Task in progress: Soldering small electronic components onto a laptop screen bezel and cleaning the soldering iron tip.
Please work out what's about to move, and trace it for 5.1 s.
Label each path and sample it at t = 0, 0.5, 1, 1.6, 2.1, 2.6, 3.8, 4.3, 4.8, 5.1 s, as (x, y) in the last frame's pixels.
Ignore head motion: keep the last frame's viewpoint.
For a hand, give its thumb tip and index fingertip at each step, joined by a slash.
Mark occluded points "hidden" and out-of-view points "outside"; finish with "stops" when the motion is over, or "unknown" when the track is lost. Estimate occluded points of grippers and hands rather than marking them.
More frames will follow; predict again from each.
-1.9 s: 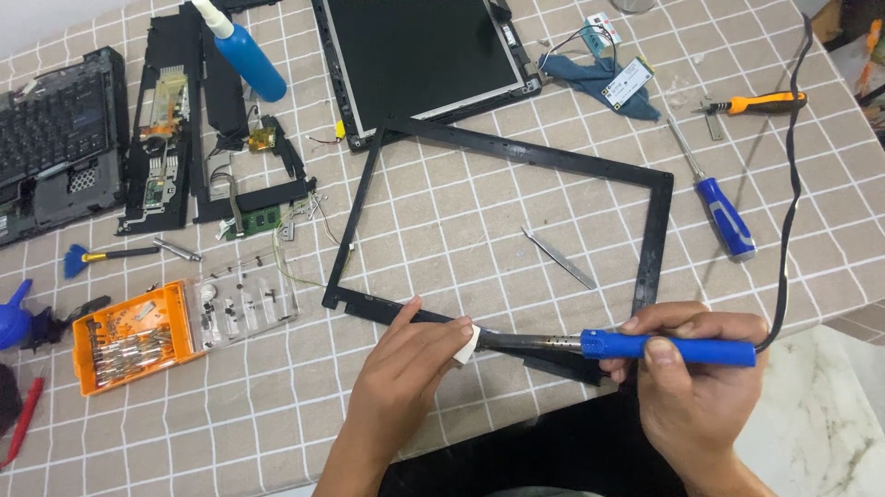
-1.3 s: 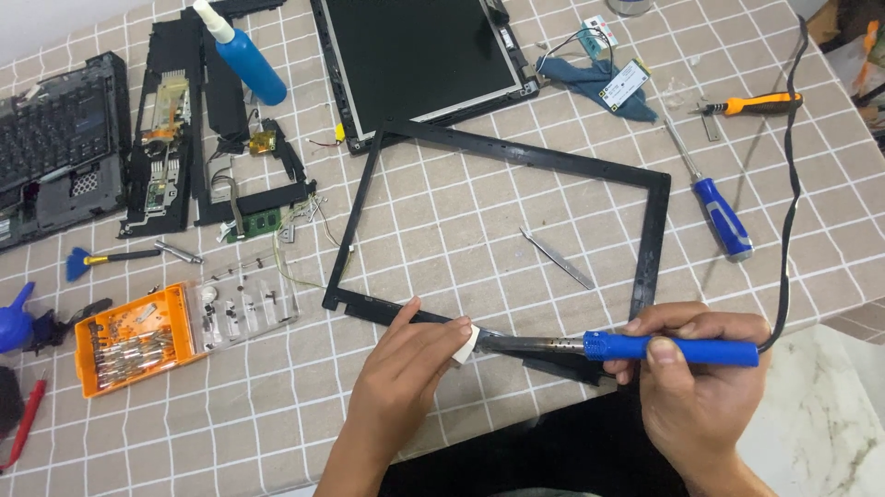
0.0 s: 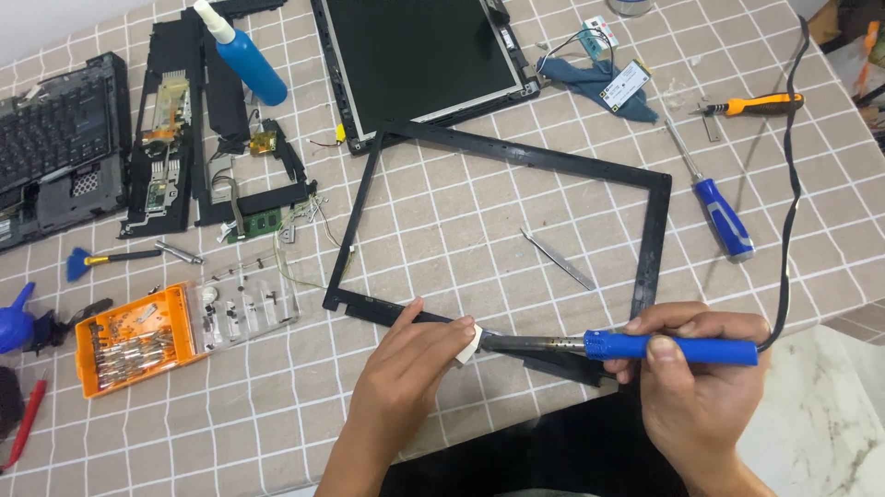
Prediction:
blue-handled soldering iron: (610, 347) (619, 344) (622, 347) (623, 347) (668, 312) (708, 299) (692, 299) (684, 295) stops
small white box of rosin flux: (469, 344) (469, 344) (468, 343) (465, 342) (444, 323) (450, 296) stops
left hand: (461, 352)/(473, 330) (462, 354)/(474, 333) (460, 353)/(470, 327) (458, 351)/(467, 327) (445, 340)/(434, 309) (452, 328)/(440, 300) (474, 367)/(477, 357) (468, 364)/(476, 359) (469, 371)/(478, 363) (473, 363)/(473, 354)
right hand: (657, 338)/(695, 333) (665, 338)/(706, 330) (668, 339)/(708, 331) (670, 339)/(710, 331) (740, 298)/(760, 304) (787, 288)/(796, 300) (768, 286)/(783, 295) (756, 284)/(773, 290) stops

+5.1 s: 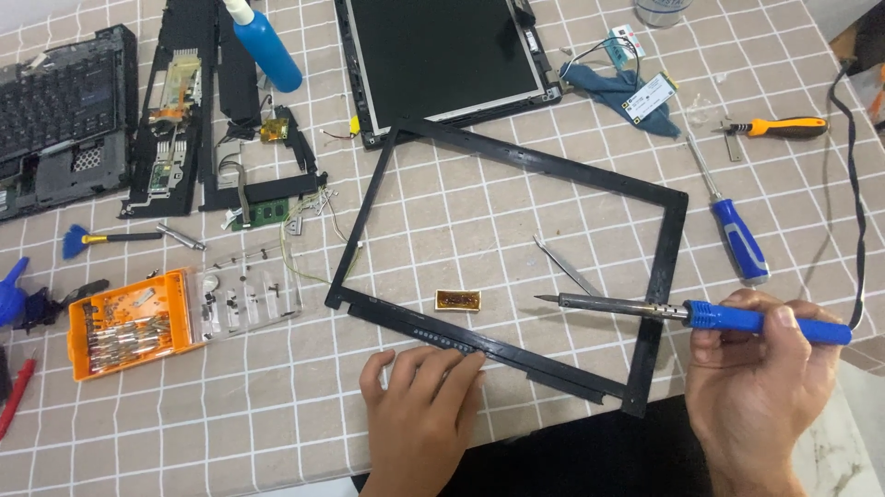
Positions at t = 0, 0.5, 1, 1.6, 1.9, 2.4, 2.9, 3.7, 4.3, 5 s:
blue-handled soldering iron: (696, 313) (693, 311) (699, 314) (703, 315) (701, 316) (706, 316) (708, 317) (710, 318) (721, 318) (749, 317)
left hand: (477, 370)/(478, 361) (454, 367)/(477, 363) (462, 363)/(471, 359) (468, 364)/(477, 358) (449, 358)/(474, 363) (452, 349)/(471, 365) (471, 365)/(473, 367) (467, 352)/(467, 360) (469, 364)/(464, 358) (469, 303)/(476, 297)
right hand: (774, 308)/(789, 315) (767, 303)/(781, 313) (773, 306)/(790, 313) (782, 306)/(799, 315) (779, 307)/(792, 316) (785, 308)/(801, 319) (786, 309)/(800, 315) (790, 311)/(805, 318) (805, 315)/(818, 322) (839, 317)/(848, 328)

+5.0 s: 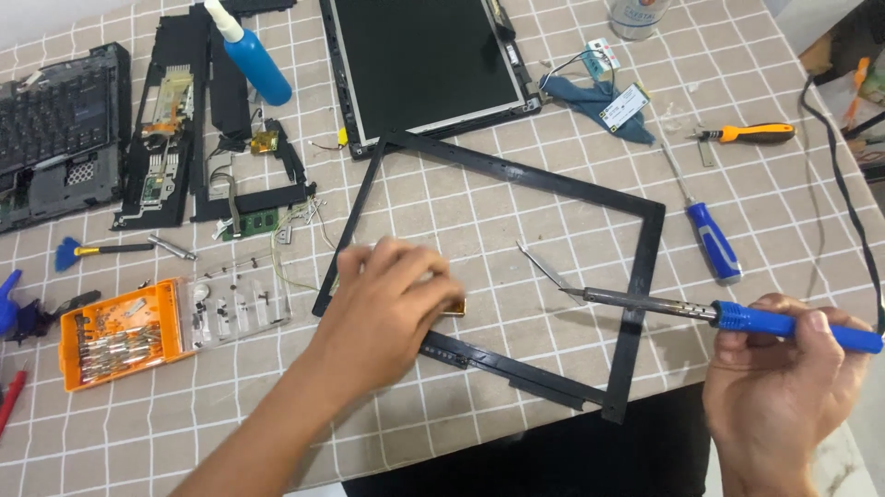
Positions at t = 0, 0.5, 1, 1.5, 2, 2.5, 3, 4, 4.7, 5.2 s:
blue-handled soldering iron: (723, 315) (788, 343) (692, 316) (622, 248) (639, 234) (657, 230) (661, 233) (656, 232) stops
metal tweezers: (550, 273) (564, 283) (398, 292) (355, 389) (418, 363) (438, 345) (443, 341) (459, 348) (463, 349) (467, 348)
left hand: (454, 306)/(462, 300) (546, 262)/(545, 274) (419, 294)/(417, 300) (371, 387)/(347, 400) (420, 365)/(421, 360) (435, 354)/(440, 351) (437, 347)/(439, 353) (447, 354)/(426, 374) (443, 339)/(430, 378) (448, 342)/(428, 379)
right hand: (806, 312)/(815, 322) (882, 346)/(884, 349) (771, 305)/(769, 313) (686, 228)/(687, 235) (700, 209)/(701, 226) (707, 211)/(685, 214) (704, 222)/(695, 218) (707, 221)/(689, 215) (710, 218)/(687, 218) (719, 222)/(699, 219)

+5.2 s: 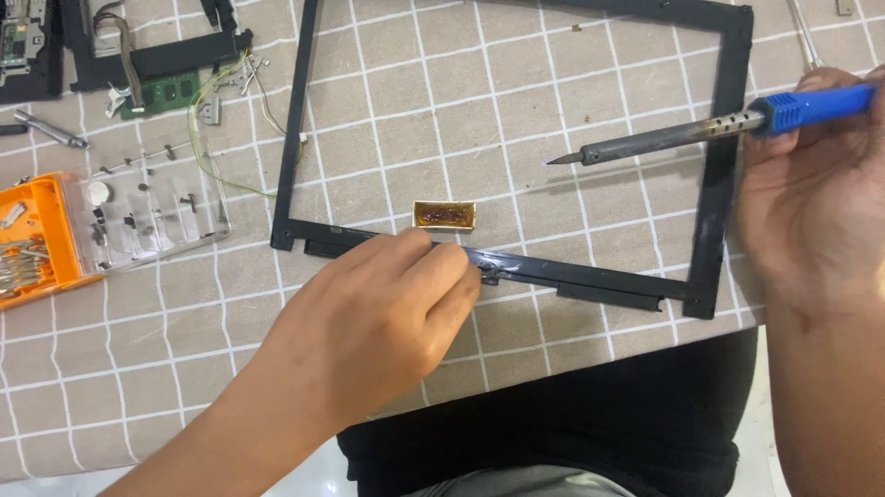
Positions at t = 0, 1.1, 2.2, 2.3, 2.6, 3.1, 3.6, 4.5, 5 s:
blue-handled soldering iron: (761, 117) (761, 118) (762, 118) (762, 117) (761, 118) (766, 128) (769, 138) (743, 282) (731, 301)
small white box of rosin flux: (444, 215) (444, 215) (444, 215) (444, 215) (444, 215) (444, 215) (464, 195) (482, 260) (481, 258)
metal tweezers: (483, 273) (487, 274) (483, 274) (483, 273) (475, 274) (396, 199) (442, 171) (484, 276) (485, 272)
left hand: (454, 264)/(425, 315) (448, 262)/(432, 319) (454, 276)/(427, 313) (452, 277)/(422, 318) (456, 276)/(423, 306) (426, 254)/(417, 195) (459, 233)/(444, 191) (466, 291)/(462, 284) (453, 281)/(474, 262)
right hand: outside/(847, 84) outside/(847, 81) outside/(851, 88) outside/(856, 84) outside/(869, 84) outside outside (883, 272)/outside (878, 317)/outside

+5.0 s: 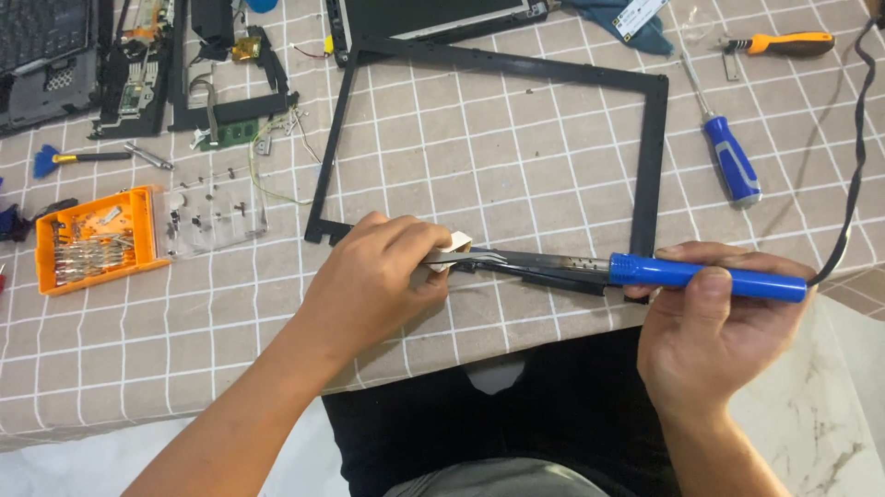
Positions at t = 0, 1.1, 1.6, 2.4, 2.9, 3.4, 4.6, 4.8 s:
small white box of rosin flux: (452, 248) (460, 248) (461, 245) (466, 247) stops
metal tweezers: (454, 257) (467, 263) (467, 266) (470, 270) stops
left hand: (430, 265)/(443, 246) (439, 261)/(451, 249) (432, 265)/(447, 257) (437, 271)/(457, 256) (428, 266)/(455, 257) (433, 267)/(458, 257) stops
right hand: (712, 269)/(741, 264) (699, 273)/(726, 263) (693, 273)/(723, 265) (692, 268)/(727, 262) (698, 269)/(727, 259) (694, 267)/(726, 259) (702, 268)/(730, 261) (701, 269)/(734, 260)

